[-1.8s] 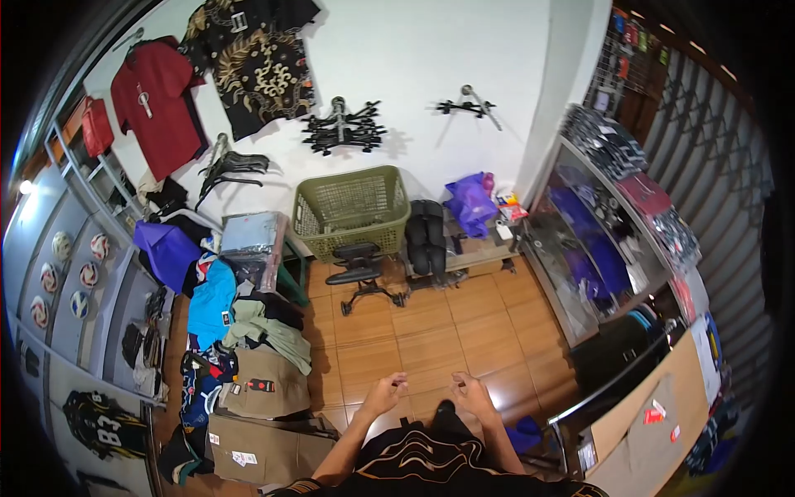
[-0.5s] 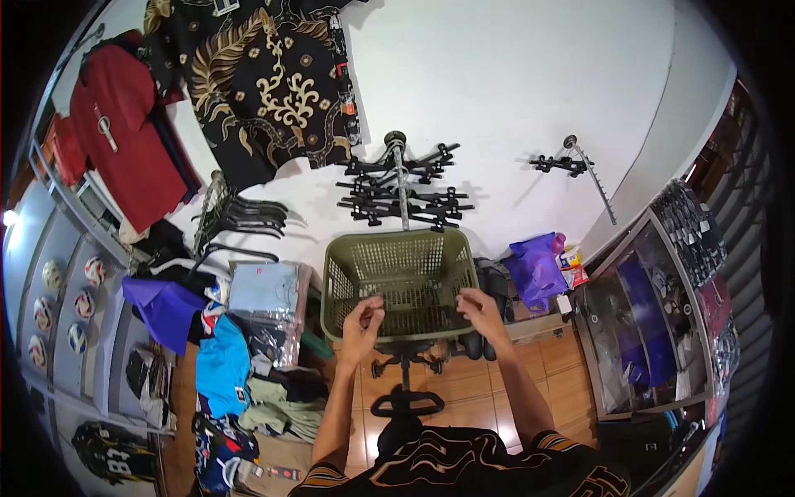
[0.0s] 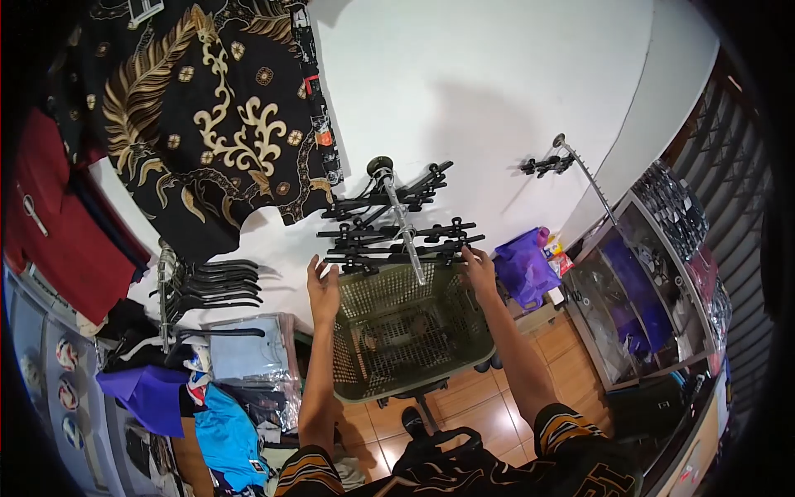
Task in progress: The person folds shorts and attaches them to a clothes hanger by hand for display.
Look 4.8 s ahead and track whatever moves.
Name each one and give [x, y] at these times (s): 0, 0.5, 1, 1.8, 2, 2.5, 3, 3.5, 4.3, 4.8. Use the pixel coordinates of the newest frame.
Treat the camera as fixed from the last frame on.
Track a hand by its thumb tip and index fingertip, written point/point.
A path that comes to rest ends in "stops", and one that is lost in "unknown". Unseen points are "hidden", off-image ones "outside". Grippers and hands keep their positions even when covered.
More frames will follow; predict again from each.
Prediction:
black clip hanger: [402, 258] [401, 262] [459, 353] outside outside outside hidden hidden [700, 459] hidden
left hand: [334, 267]/[318, 256] [332, 260]/[323, 250] [404, 340]/[398, 327] outside outside outside [668, 495]/[667, 492] [686, 477]/[685, 473] [696, 452]/[701, 435] [696, 452]/[701, 435]
right hand: [464, 249]/[468, 249] [464, 257]/[462, 263] [514, 354]/[510, 357] outside outside unknown

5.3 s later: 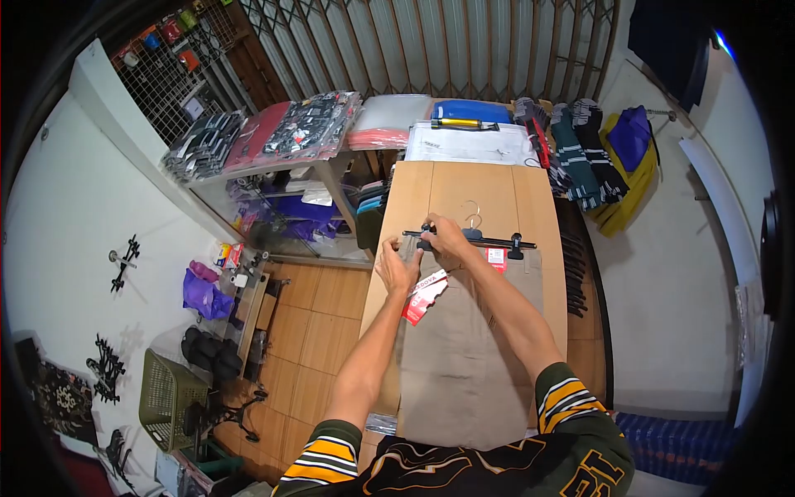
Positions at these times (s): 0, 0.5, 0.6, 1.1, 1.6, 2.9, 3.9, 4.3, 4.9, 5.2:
black clip hanger: [471, 239] [472, 231] [472, 230] [469, 239] [467, 238] [474, 232] [481, 241] [475, 236] [497, 304] [493, 417]
khaki shorts with red tags: [467, 342] [465, 339] [465, 337] [463, 338] [461, 341] [477, 347] [475, 345] [472, 348] [473, 389] [464, 451]
left hand: [421, 251]/[395, 239] [409, 240]/[401, 243] [409, 240]/[402, 245] [409, 241]/[400, 244] [411, 249]/[393, 239] [529, 202]/[507, 217] [507, 237]/[493, 223] [415, 244]/[395, 233] [406, 313]/[411, 301] [383, 401]/[389, 382]
right hand: [424, 236]/[428, 223] [427, 210]/[430, 212] [428, 208]/[431, 210] [425, 223]/[426, 225] [500, 249]/[518, 231] [521, 257]/[520, 253] [525, 259]/[533, 250] [532, 261]/[535, 250] [562, 349]/[569, 334] [557, 466]/[575, 451]

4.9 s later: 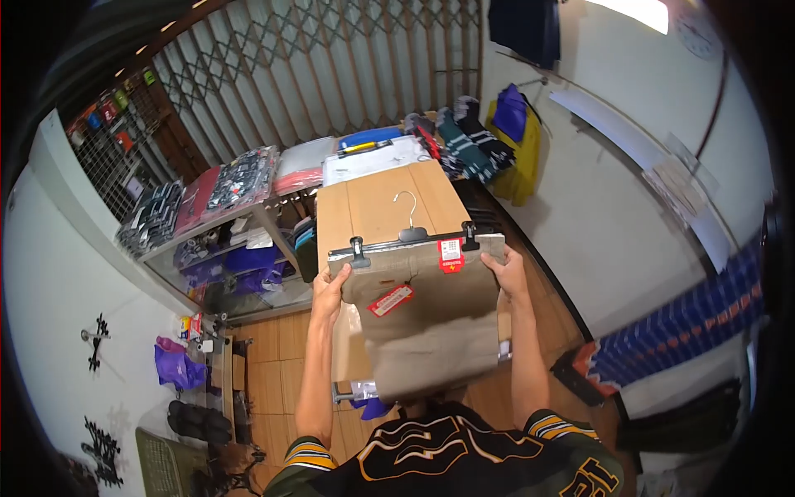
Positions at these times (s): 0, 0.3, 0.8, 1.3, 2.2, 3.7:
black clip hanger: [412, 237] [436, 290] [530, 417] outside hidden hidden
khaki shorts with red tags: [425, 313] [439, 346] [498, 430] outside outside hidden
left hand: [348, 265]/[350, 259] [349, 321]/[349, 309] [447, 424]/[448, 415] outside unknown
right hand: [481, 256]/[483, 245] [523, 328]/[530, 310] [578, 462]/[589, 451] outside unknown

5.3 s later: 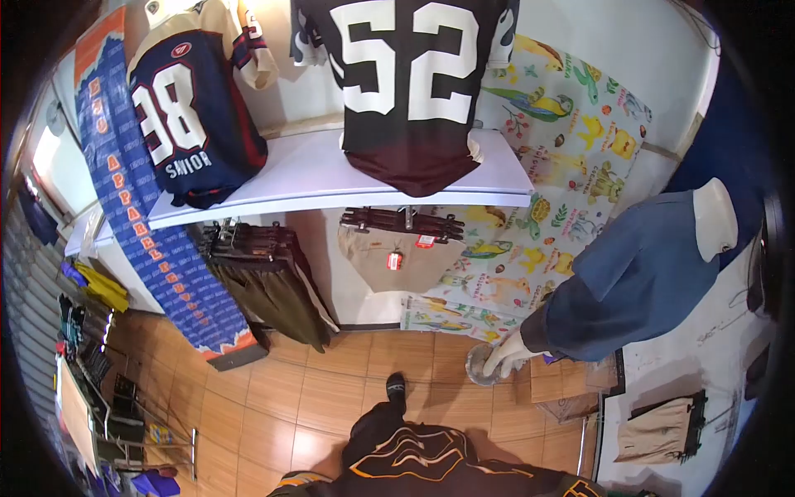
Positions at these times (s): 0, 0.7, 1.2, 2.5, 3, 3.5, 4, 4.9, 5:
left hand: [351, 401]/[351, 407] [320, 441]/[319, 440] outside [203, 465]/[207, 465] [146, 417]/[148, 420] [140, 386]/[142, 388] [110, 333]/[113, 339] [87, 230]/[86, 225] [89, 229]/[88, 222]
right hand: [464, 428]/[464, 428] [430, 402]/[431, 405] [348, 430]/[350, 428] [126, 367]/[127, 367] [33, 326]/[31, 337] [46, 308]/[45, 310] [92, 272]/[93, 275] [99, 223]/[103, 216] [99, 224]/[104, 215]

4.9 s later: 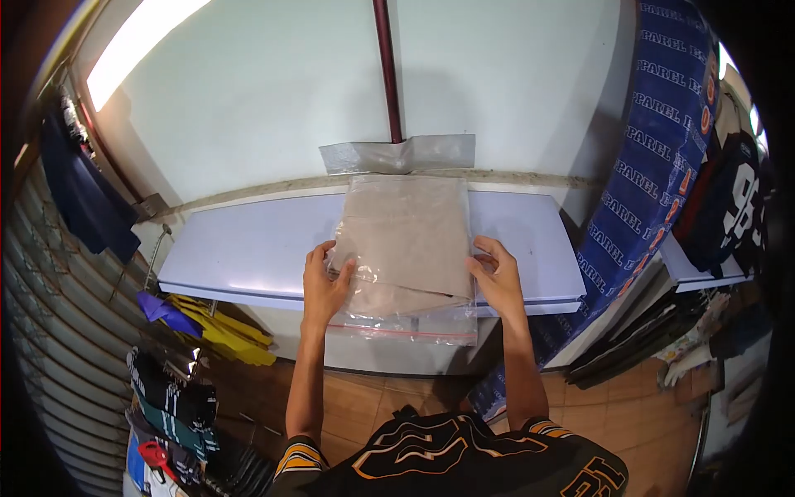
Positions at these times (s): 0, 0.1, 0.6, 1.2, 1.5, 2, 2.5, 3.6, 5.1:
clear plastic zip bag: [404, 255] [404, 252] [405, 253] [425, 322] [423, 416] outside outside outside outside
folded light beige shorts: [404, 245] [404, 244] [405, 244] [422, 308] [416, 407] outside outside outside outside
left hand: [350, 260]/[333, 244] [353, 257]/[334, 237] [354, 253]/[338, 232] [359, 350]/[363, 347] [373, 459]/[374, 461] outside unknown
right hand: [469, 257]/[476, 238] [462, 259]/[473, 237] [453, 255]/[466, 230] [489, 320]/[485, 293] [484, 401]/[473, 384] outside outside outside outside

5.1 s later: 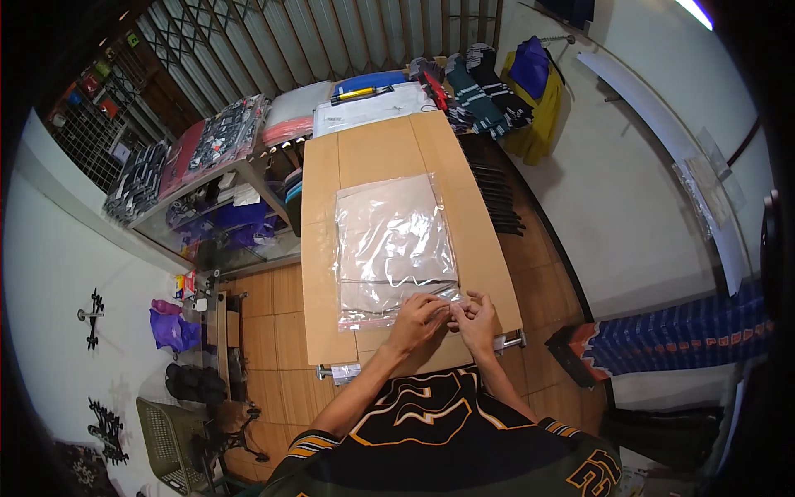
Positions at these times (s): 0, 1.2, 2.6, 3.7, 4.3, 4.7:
folded light beige shorts: [395, 244] [397, 242] [386, 243] [394, 242] [398, 292] [393, 296]
left hand: [446, 313]/[446, 303] [433, 281]/[430, 268] [330, 280]/[326, 272] [366, 214]/[348, 194] [363, 209]/[350, 200] [342, 194]/[337, 198]
right hand: [454, 305]/[466, 293] [449, 309]/[464, 295] [444, 314]/[457, 296] [398, 310]/[394, 304] [406, 359]/[408, 358] [385, 356]/[386, 338]

